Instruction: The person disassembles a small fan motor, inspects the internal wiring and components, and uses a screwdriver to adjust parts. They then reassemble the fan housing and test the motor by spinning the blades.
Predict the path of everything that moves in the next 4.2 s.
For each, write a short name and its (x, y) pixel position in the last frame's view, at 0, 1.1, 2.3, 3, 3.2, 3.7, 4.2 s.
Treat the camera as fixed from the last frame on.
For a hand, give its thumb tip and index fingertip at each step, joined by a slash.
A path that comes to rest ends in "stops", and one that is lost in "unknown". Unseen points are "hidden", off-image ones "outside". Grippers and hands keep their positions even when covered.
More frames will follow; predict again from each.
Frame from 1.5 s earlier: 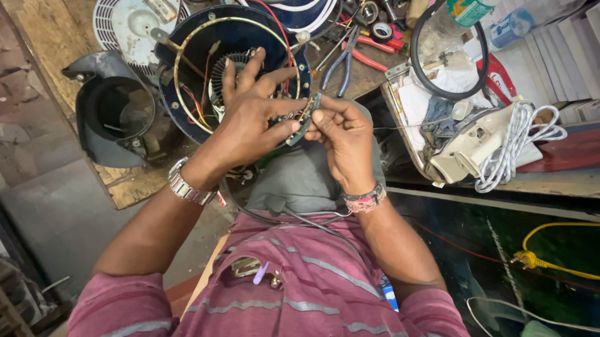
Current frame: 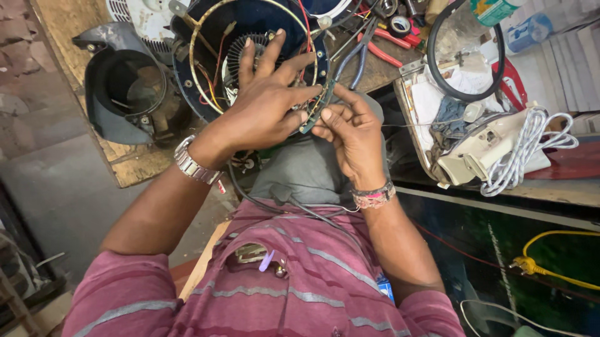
left hand: (301, 119)/(319, 93) (304, 128)/(316, 92) (306, 129)/(292, 125) (307, 133)/(299, 122) (307, 133)/(297, 121) (311, 134)/(301, 121) (311, 134)/(301, 125)
right hand: (327, 112)/(331, 87) (326, 116)/(330, 95) (325, 109)/(331, 80) (337, 104)/(339, 79) stops

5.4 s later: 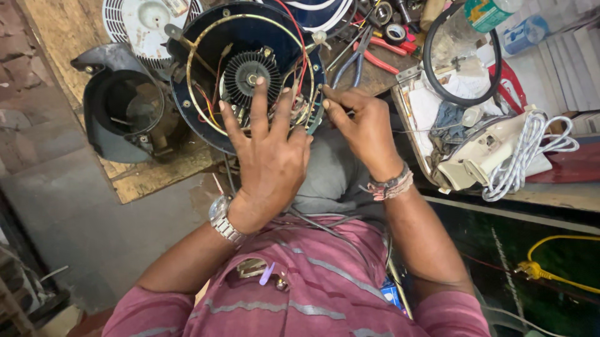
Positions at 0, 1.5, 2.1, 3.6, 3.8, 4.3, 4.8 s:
dark blue motor housing with fan and wiring: (247, 75) (249, 75) (248, 76) (258, 75) (256, 77) (259, 50) (259, 49)
left hand: (309, 143)/(299, 127) (301, 140)/(292, 138) (303, 137)/(291, 131) (253, 107)/(268, 49) (260, 109)/(265, 56) (251, 66)/(255, 25) (259, 66)/(253, 28)
right hand: (327, 106)/(326, 89) (329, 101)/(317, 85) (335, 102)/(318, 91) (321, 119)/(325, 104) (318, 119)/(321, 107) (290, 114)/(311, 74) (293, 113)/(309, 72)

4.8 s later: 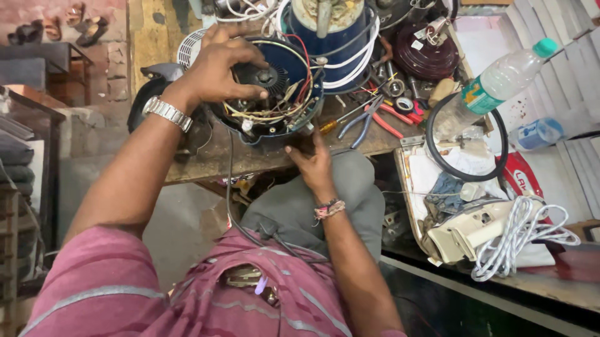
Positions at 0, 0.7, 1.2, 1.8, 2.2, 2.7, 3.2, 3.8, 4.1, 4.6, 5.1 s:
dark blue motor housing with fan and wiring: (266, 88) (265, 93) (266, 96) (263, 110) (261, 105) (259, 106) (258, 106) (259, 110) (258, 110) (256, 110) (253, 108)
orange-handled screwdriver: (332, 124) (332, 124) (332, 124) (332, 124) (359, 127) (444, 134) (311, 127) (333, 132) (319, 133) (316, 132) (313, 122)
left hand: (259, 98)/(262, 70) (260, 97)/(256, 69) (240, 94)/(267, 77) (238, 122)/(261, 99) (238, 90)/(249, 70) (236, 88)/(249, 75) (240, 88)/(253, 73) (234, 89)/(254, 79) (238, 85)/(254, 82) (258, 84)/(264, 77) (265, 81)/(270, 66)
right hand: (287, 148)/(310, 118) (288, 153)/(307, 122) (290, 153)/(306, 123) (351, 135)/(350, 122) (322, 132)/(323, 130) (428, 131)/(495, 120) (305, 135)/(326, 105) (326, 139)/(354, 121) (309, 139)/(335, 118) (308, 141)/(332, 120) (303, 130)/(328, 106)

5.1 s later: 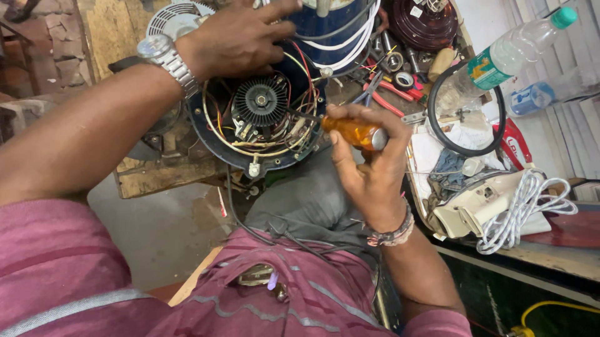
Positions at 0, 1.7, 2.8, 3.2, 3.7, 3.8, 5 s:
dark blue motor housing with fan and wiring: (259, 103) (260, 103) (260, 102) (264, 85) (265, 82) (264, 80) (247, 70)
orange-handled screwdriver: (349, 130) (353, 102) hidden hidden (352, 108) stops
left hand: (269, 71)/(274, 54) (259, 66)/(269, 5) (221, 43)/(227, 33) (227, 21)/(234, 14) (227, 20)/(236, 14) (225, 20)/(234, 13) (213, 9)/(226, 5)
right hand: (333, 135)/(366, 112) (342, 107)/(367, 90) (366, 122)/(365, 116) (352, 118)/(348, 112) (291, 140)/(288, 141) (294, 134)/(284, 136) (294, 112)/(262, 114)

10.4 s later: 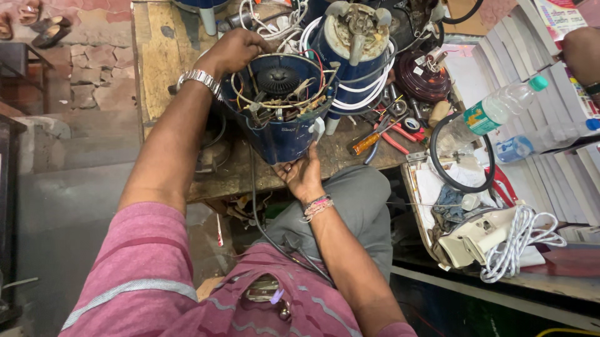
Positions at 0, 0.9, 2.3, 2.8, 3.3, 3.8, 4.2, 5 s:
dark blue motor housing with fan and wiring: (279, 104) (291, 111) (297, 131) stops
left hand: (260, 50)/(271, 49) (259, 61)/(263, 54) (226, 121)/(229, 110) (232, 95)/(233, 88) (263, 130)/(263, 123) (265, 132)/(254, 130) (264, 144)/(251, 140) (264, 135)/(247, 131)
right hand: (315, 141)/(287, 141) (335, 161)/(322, 151) (327, 183)/(333, 166) stops

